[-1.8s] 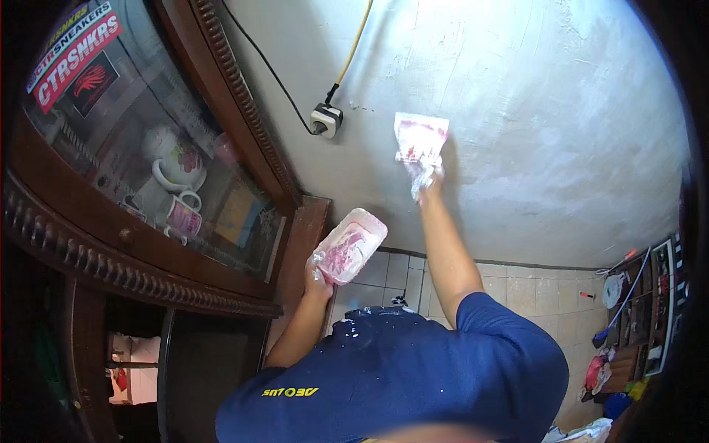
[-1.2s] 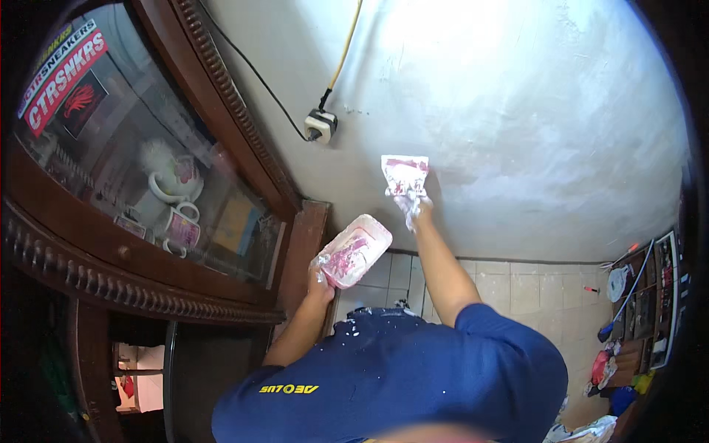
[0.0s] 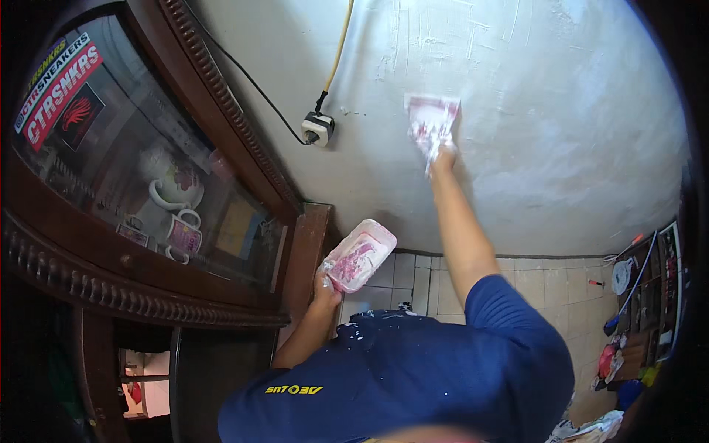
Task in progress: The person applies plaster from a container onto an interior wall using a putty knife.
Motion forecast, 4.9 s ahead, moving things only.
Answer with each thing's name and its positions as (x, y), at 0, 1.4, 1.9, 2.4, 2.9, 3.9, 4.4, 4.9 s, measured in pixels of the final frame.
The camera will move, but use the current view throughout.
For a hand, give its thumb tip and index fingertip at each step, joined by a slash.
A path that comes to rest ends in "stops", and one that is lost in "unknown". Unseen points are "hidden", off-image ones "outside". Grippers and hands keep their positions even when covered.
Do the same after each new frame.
pink plastic plaster container: (359, 256) (347, 229) (354, 225) (359, 222) (357, 235) (364, 247) (363, 246) (355, 254)
wide red putty knife: (432, 122) (403, 211) (439, 235) (380, 250) (372, 235) (403, 243) (406, 236) (410, 143)
left hand: (329, 263)/(338, 252) (320, 243)/(320, 233) (328, 247)/(322, 236) (338, 246)/(331, 239) (324, 246)/(319, 237) (325, 251)/(324, 245) (331, 251)/(333, 245) (328, 260)/(335, 250)
right hand: (434, 140)/(433, 132) (420, 218)/(412, 210) (447, 241)/(444, 234) (403, 267)/(391, 253) (402, 229)/(393, 220) (416, 247)/(410, 241) (424, 247)/(421, 235) (410, 161)/(412, 151)

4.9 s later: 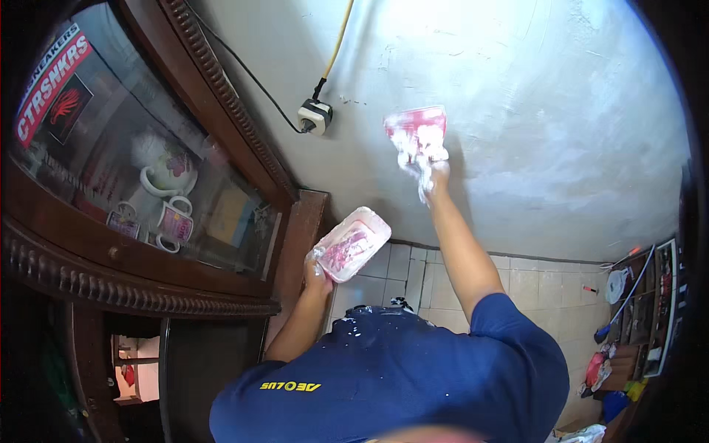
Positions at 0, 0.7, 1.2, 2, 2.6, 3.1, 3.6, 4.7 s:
pink plastic plaster container: (351, 245) (332, 257) (334, 256) (348, 252) (350, 251) (353, 250) (356, 225) (396, 261)
wide red putty knife: (418, 135) (424, 81) (400, 99) (436, 43) (408, 169) (415, 103) (407, 215) (445, 250)
left hand: (323, 249)/(331, 238) (305, 260)/(312, 251) (309, 260)/(317, 249) (323, 256)/(332, 245) (326, 255)/(335, 244) (327, 253)/(335, 244) (332, 236)/(332, 228) (375, 274)/(370, 264)
right hand: (415, 154)/(419, 143) (422, 102)/(424, 100) (410, 113)/(409, 105) (453, 66)/(446, 63) (421, 168)/(416, 170) (427, 123)/(422, 122) (425, 219)/(415, 216) (459, 256)/(454, 254)

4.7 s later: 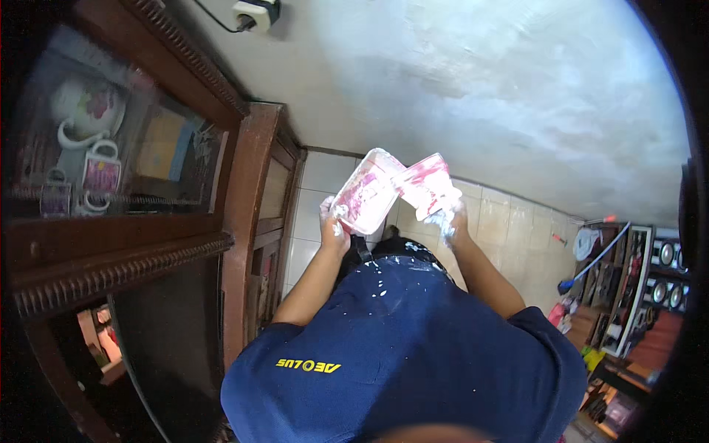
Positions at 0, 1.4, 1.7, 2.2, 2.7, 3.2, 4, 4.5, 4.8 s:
pink plastic plaster container: (368, 192) (512, 189) (509, 191) (507, 199) (500, 202) (483, 192) (465, 184) (455, 198) (452, 201)
wide red putty knife: (428, 185) (535, 185) (521, 195) (534, 213) (526, 210) (513, 188) (507, 172) (493, 146) (478, 149)
left hand: (342, 208)/(336, 195) (495, 171)/(488, 160) (489, 176)/(482, 166) (486, 189)/(480, 180) (480, 191)/(476, 185) (463, 186)/(454, 178) (448, 185)/(447, 176) (440, 202)/(438, 193) (439, 206)/(433, 196)
right hand: (445, 195)/(438, 190) (547, 195)/(542, 189) (535, 203)/(531, 196) (546, 212)/(542, 207) (538, 215)/(537, 213) (528, 202)/(518, 199) (512, 187)/(511, 174) (496, 156)/(492, 149) (481, 159)/(478, 154)

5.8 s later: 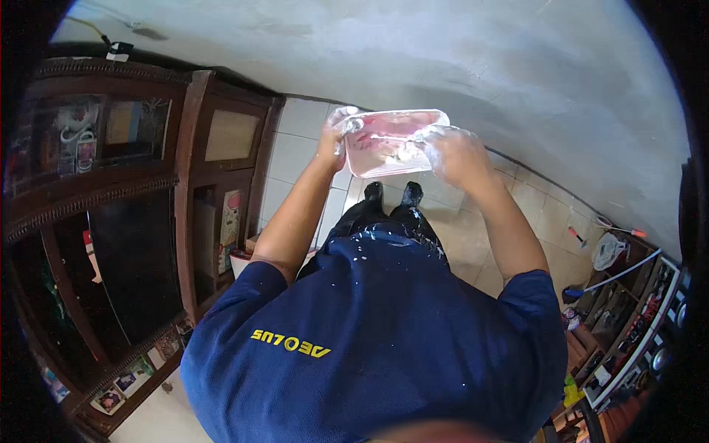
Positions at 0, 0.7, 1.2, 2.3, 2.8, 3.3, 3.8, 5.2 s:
pink plastic plaster container: (393, 142) (379, 144) (377, 145) (361, 132) (350, 118) (328, 132) (323, 146) (348, 147)
wide red putty knife: (401, 140) (378, 142) (396, 156) (407, 130) (412, 119) (420, 110) (436, 93) (439, 77)
left hand: (354, 124)/(354, 114) (345, 123)/(342, 110) (339, 131)/(334, 119) (326, 138)/(342, 128) (314, 126)/(331, 116) (295, 137)/(311, 128) (290, 148)/(307, 140) (314, 146)/(330, 140)
right hand: (433, 152)/(427, 141) (406, 158)/(395, 138) (426, 168)/(425, 159) (416, 148)/(422, 137) (414, 132)/(417, 126) (419, 123)/(426, 118) (438, 99)/(441, 99) (443, 88)/(444, 86)

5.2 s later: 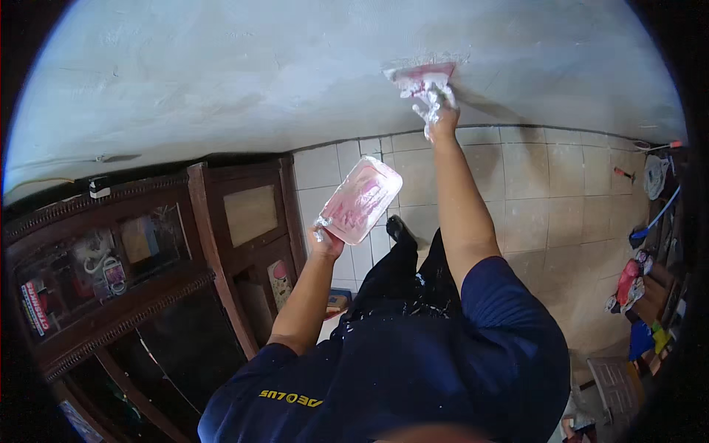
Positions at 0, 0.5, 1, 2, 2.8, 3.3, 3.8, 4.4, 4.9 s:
pink plastic plaster container: (360, 199) (370, 199) (376, 194) (388, 190) (385, 174) (386, 165) (425, 156) (447, 167) (445, 168)
wide red putty knife: (423, 81) (439, 78) (441, 70) (438, 108) (444, 99) (451, 89) (454, 159) (459, 181) (469, 156)
left hand: (323, 213)/(339, 198) (331, 211)/(348, 197) (338, 204)/(355, 191) (349, 199)/(366, 185) (348, 186)/(365, 172) (352, 177)/(367, 163) (376, 154)/(380, 141) (397, 152)/(403, 139) (396, 156)/(401, 142)
right hand: (432, 92)/(433, 88) (448, 92)/(448, 87) (454, 90)/(453, 85) (454, 120)/(451, 117) (456, 108)/(455, 106) (461, 98)/(462, 95) (487, 160)/(479, 148) (484, 178)/(476, 168) (488, 169)/(474, 156)

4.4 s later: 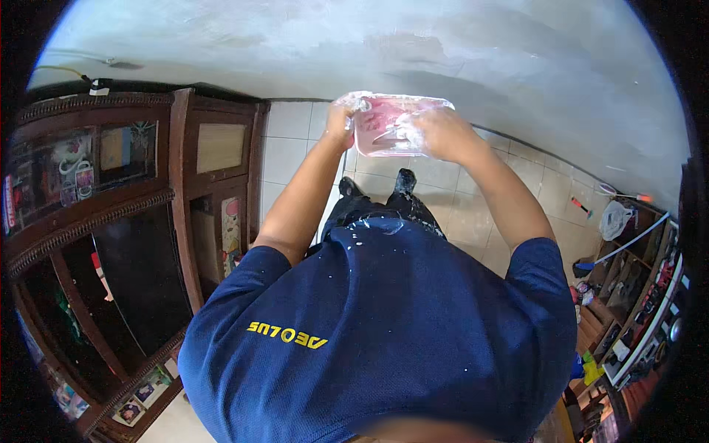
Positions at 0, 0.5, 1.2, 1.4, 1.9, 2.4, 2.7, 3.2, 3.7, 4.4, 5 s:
pink plastic plaster container: (397, 124) (395, 125) (394, 121) (394, 126) (396, 120) (391, 122) (384, 124) (374, 111) (345, 125) (346, 137) (360, 136)
wide red putty knife: (399, 130) (412, 113) (408, 118) (407, 126) (423, 117) (420, 135) (416, 146) (416, 120) (437, 74) (437, 90) (434, 95)
left hand: (358, 103)/(366, 95) (357, 106)/(364, 97) (356, 108)/(361, 99) (354, 109)/(359, 99) (353, 110)/(360, 98) (353, 112)/(355, 102) (349, 118)/(353, 107) (340, 112)/(353, 104) (312, 124)/(326, 117) (314, 133)/(328, 128) (329, 130)/(343, 126)
right hand: (419, 131)/(415, 123) (425, 126)/(416, 114) (418, 126)/(411, 118) (421, 131)/(417, 122) (437, 131)/(435, 121) (440, 153)/(435, 142) (442, 162)/(432, 148) (430, 136)/(437, 121) (439, 88)/(438, 83) (437, 100)/(435, 97) (435, 105)/(433, 102)

